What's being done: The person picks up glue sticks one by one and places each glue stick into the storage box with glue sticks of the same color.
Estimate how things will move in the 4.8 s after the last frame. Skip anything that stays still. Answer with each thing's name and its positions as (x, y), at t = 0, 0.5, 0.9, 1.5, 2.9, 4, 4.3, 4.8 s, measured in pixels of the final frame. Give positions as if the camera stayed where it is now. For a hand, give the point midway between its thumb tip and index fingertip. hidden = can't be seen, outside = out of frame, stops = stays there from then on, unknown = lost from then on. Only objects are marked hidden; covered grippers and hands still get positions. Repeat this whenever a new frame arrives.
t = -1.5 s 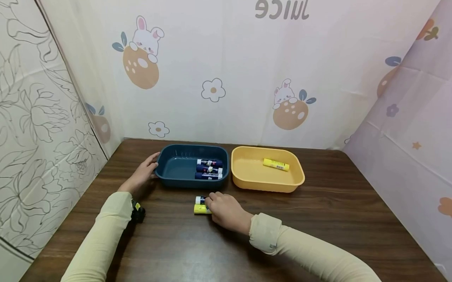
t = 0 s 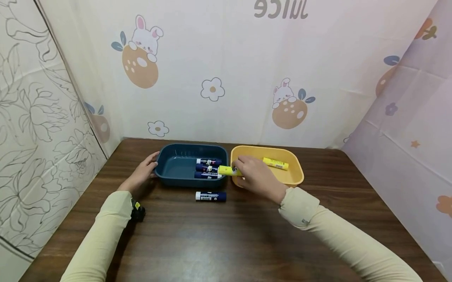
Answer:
yellow glue stick: (232, 171) (244, 161) (251, 159) (254, 163) stops
right hand: (240, 173) (252, 163) (260, 160) (263, 163) (255, 162) (223, 195) (218, 198) (216, 197)

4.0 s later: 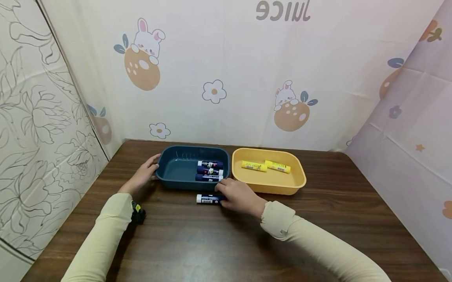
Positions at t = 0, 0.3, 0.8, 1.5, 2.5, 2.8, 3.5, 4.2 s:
dark blue glue stick with white end: (211, 200) (211, 200) (209, 200) (211, 202) (217, 179) (217, 168) (210, 158) (209, 162)
right hand: (224, 198) (219, 201) (217, 200) (219, 202) (224, 180) (225, 168) (217, 158) (217, 161)

